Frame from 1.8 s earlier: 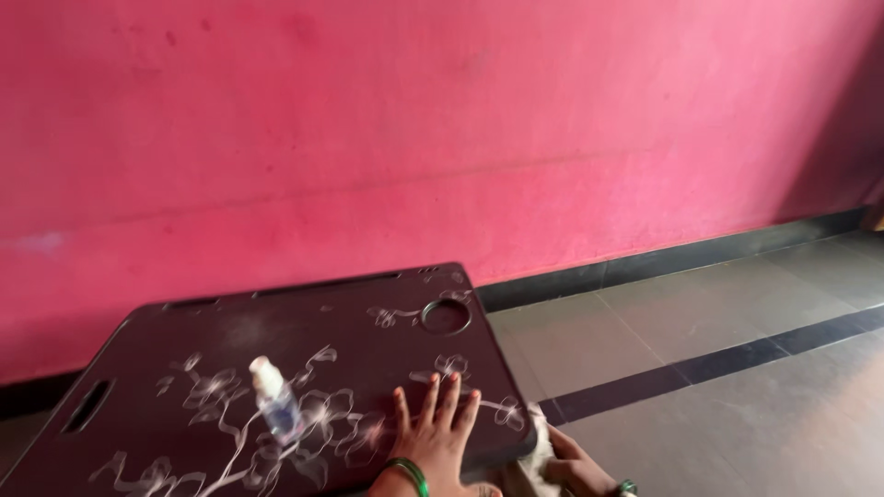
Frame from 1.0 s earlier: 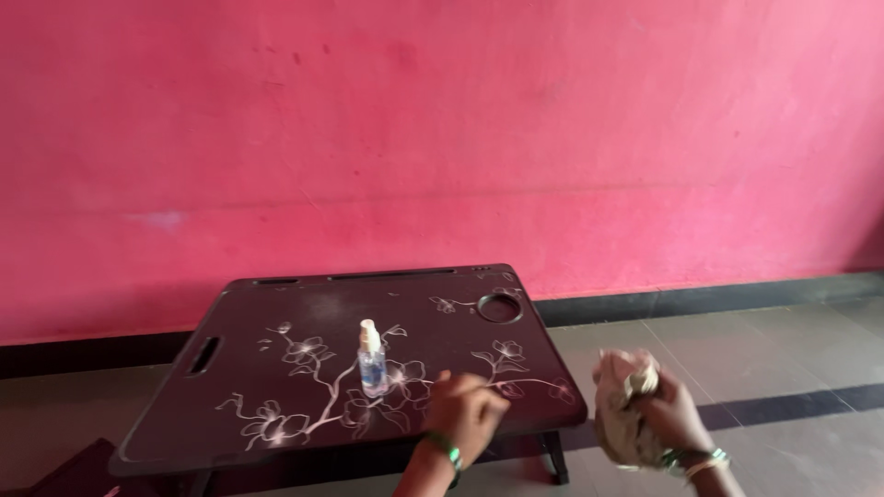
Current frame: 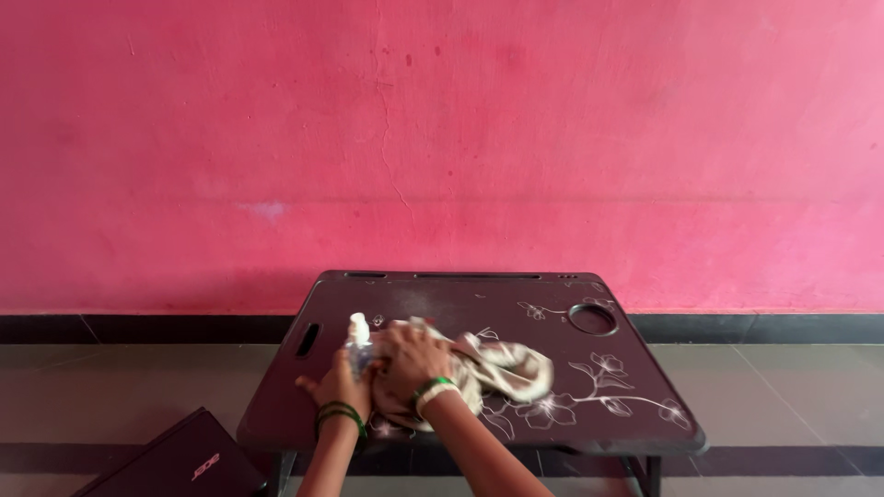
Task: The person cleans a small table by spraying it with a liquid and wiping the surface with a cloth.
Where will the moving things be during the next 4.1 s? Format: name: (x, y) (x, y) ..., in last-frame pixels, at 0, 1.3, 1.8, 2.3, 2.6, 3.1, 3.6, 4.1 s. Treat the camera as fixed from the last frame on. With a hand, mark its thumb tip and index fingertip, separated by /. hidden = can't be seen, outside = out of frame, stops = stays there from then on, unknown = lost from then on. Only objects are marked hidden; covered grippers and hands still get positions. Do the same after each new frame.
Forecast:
small clear spray bottle: (359, 348) (328, 341) (454, 350) (540, 335) (543, 362) (569, 369) (551, 333) (548, 315)
beige cleaning cloth: (456, 373) (413, 419) (649, 407) (619, 391) stops
left hand: (376, 361)/(350, 357) (351, 362)/(314, 352) (475, 384)/(444, 374) (501, 411)/(468, 368) (470, 398)/(453, 362) (424, 383)/(414, 362) (429, 381)/(418, 358) (430, 379)/(415, 352)
right hand: (398, 370)/(403, 323) (403, 407)/(404, 367) (561, 366)/(577, 322) (530, 320)/(543, 304) (529, 357)/(539, 307) (570, 359)/(549, 308) (539, 360)/(540, 296) (557, 342)/(537, 282)

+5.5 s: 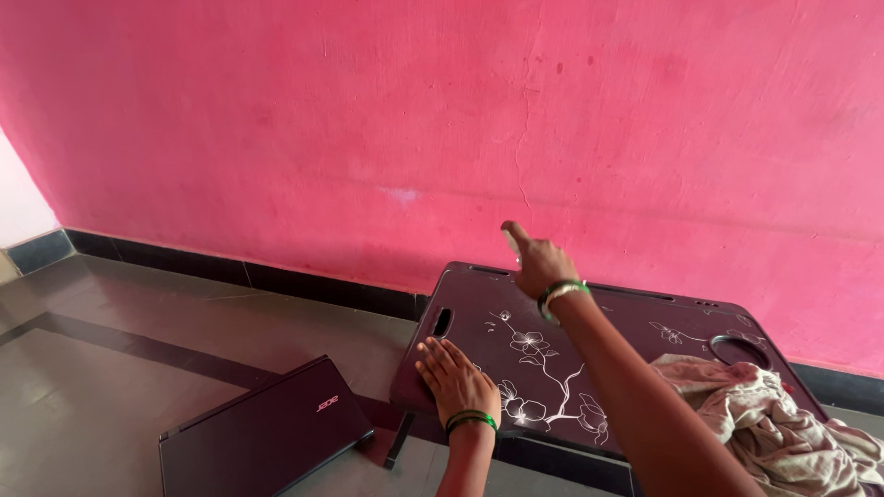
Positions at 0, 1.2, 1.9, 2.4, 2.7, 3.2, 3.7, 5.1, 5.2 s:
small clear spray bottle: (517, 250) (796, 270) (838, 294) (837, 323) (825, 324) (825, 330) (822, 335) outside (860, 411)
beige cleaning cloth: (753, 421) (753, 421) (753, 421) (753, 421) (782, 434) (453, 342) (455, 339) (459, 325) (457, 323)
left hand: (477, 368)/(440, 338) (506, 360)/(473, 334) (502, 357)/(470, 334) (566, 386)/(534, 344) (780, 491)/(771, 410) (450, 365)/(444, 348) (490, 370)/(442, 328) (473, 362)/(446, 340) (469, 361)/(442, 340)
right hand: (523, 268)/(507, 228) (803, 295)/(787, 245) (841, 324)/(829, 276) (845, 350)/(825, 298) (838, 351)/(813, 289) (847, 357)/(815, 300) (839, 359)/(816, 308) outside/(872, 374) (874, 427)/(841, 368)

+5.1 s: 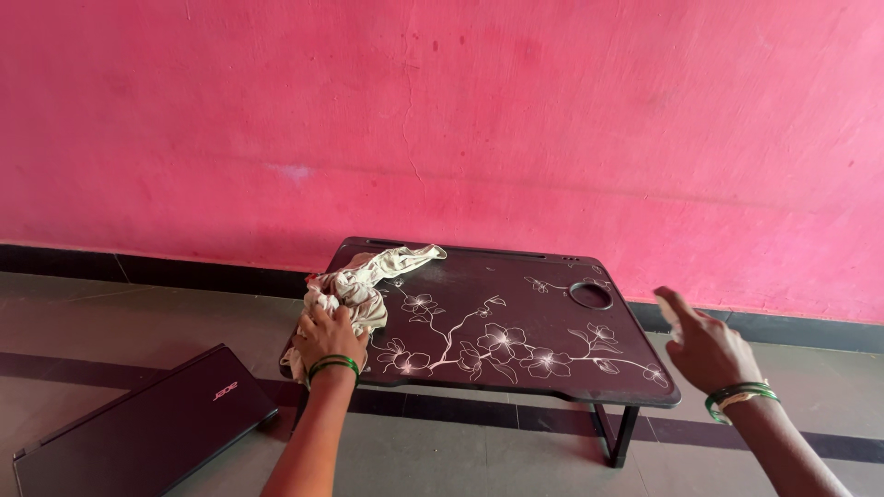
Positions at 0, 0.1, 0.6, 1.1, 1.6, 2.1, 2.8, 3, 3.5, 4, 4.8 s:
small clear spray bottle: (673, 320) (651, 322) (528, 322) (552, 340) (546, 271) (422, 317) (383, 294) (424, 259) (520, 256) (481, 322) (403, 472)
beige cleaning cloth: (348, 297) (347, 295) (324, 300) (325, 301) (324, 300) (251, 278) (260, 290) (322, 321) (323, 317) (314, 316) (316, 316)
left hand: (365, 331)/(338, 314) (362, 331)/(333, 314) (330, 335)/(305, 317) (326, 337)/(301, 317) (325, 335)/(301, 317) (238, 272)/(207, 271) (267, 297)/(230, 289) (330, 332)/(303, 320) (337, 341)/(315, 327) (331, 342)/(310, 322) (332, 347)/(313, 319)
right hand: (677, 339)/(659, 295) (659, 332)/(640, 293) (536, 328)/(512, 289) (558, 344)/(531, 305) (554, 284)/(538, 245) (442, 319)/(408, 288) (401, 299)/(369, 265) (435, 267)/(414, 232) (531, 275)/(520, 236) (482, 322)/(484, 285) (404, 472)/(405, 450)

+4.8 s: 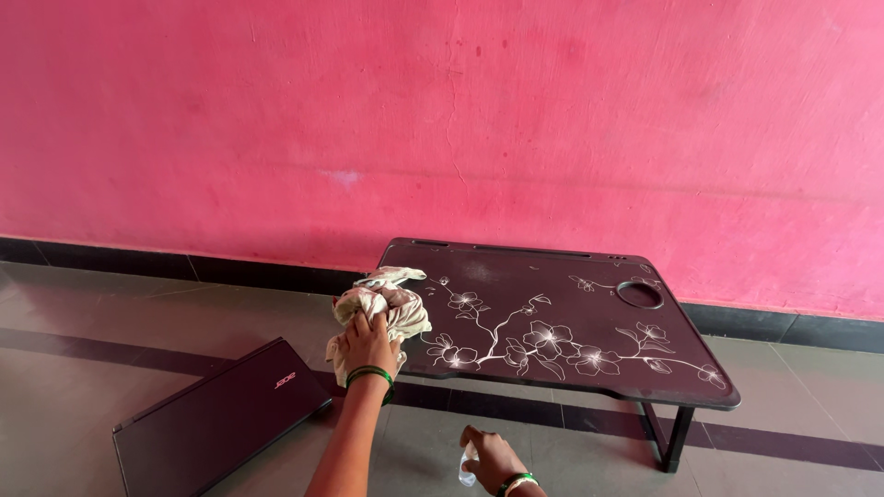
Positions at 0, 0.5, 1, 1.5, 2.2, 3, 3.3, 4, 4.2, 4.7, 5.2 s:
beige cleaning cloth: (380, 312) (398, 305) (644, 260) (648, 348) (501, 332) (523, 319) (490, 308) (591, 334) (576, 324) (508, 294) (620, 319)
left hand: (398, 341)/(380, 313) (428, 321)/(407, 306) (539, 276)/(542, 254) (422, 319)/(402, 299) (427, 322)/(405, 296) (439, 324)/(414, 302) (438, 324)/(411, 303) (435, 322)/(409, 298) stops
right hand: (466, 466)/(467, 444) (471, 425)/(468, 412) (710, 167)/(706, 163) (643, 299)/(640, 286) (442, 306)/(432, 293) (470, 285)/(461, 273) (436, 283)/(415, 268) (625, 284)/(629, 275) (561, 276)/(567, 266) (421, 264)/(409, 256) (617, 276)/(607, 261)

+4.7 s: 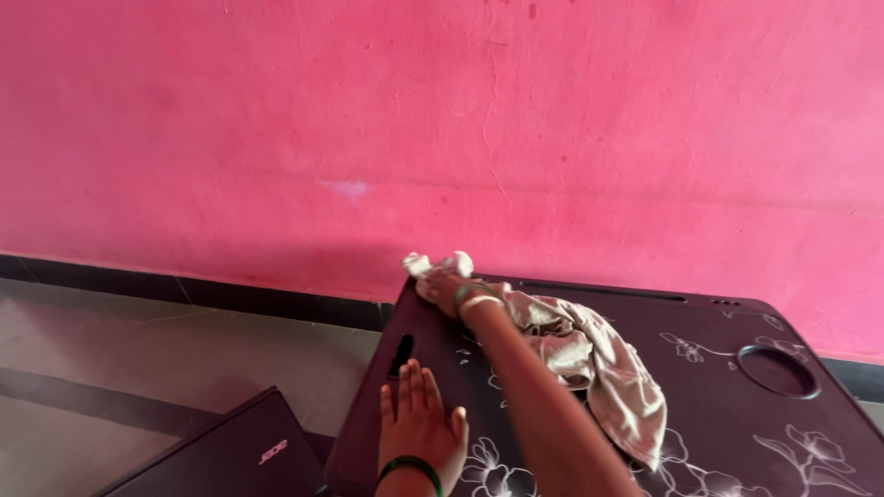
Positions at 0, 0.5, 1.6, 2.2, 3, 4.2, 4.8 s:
beige cleaning cloth: (559, 345) (715, 381) (763, 384) (652, 374) (794, 426) outside (719, 452)
left hand: (459, 409)/(420, 370) (454, 409)/(418, 369) (461, 411)/(421, 369) (514, 389)/(487, 346) (506, 387)/(476, 347) outside/(601, 447) (431, 394)/(377, 366)
right hand: (444, 303)/(431, 291) (712, 321)/(696, 297) (687, 308)/(686, 293) (535, 344)/(528, 318) (774, 352)/(777, 311) (777, 475)/(780, 429) (746, 397)/(807, 388)

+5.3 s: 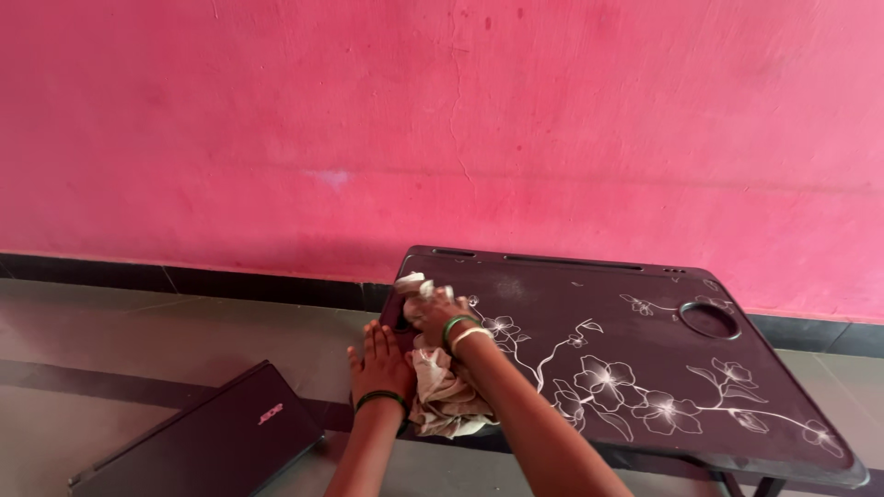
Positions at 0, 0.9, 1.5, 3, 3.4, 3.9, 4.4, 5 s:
beige cleaning cloth: (445, 373) (504, 377) (530, 379) (563, 371) (520, 341) (539, 346) (533, 353) (514, 334)
left hand: (408, 352)/(383, 323) (441, 365)/(420, 331) (424, 359)/(402, 327) (451, 363)/(428, 330) (460, 368)/(432, 334) (459, 373)/(432, 339) (462, 369)/(432, 336) (467, 378)/(449, 341)
right hand: (422, 333)/(418, 304) (468, 316)/(465, 302) (623, 302)/(621, 291) (557, 285)/(565, 279) (423, 291)/(409, 273) (447, 267)/(457, 260) (479, 284)/(473, 268) (403, 293)/(391, 285)

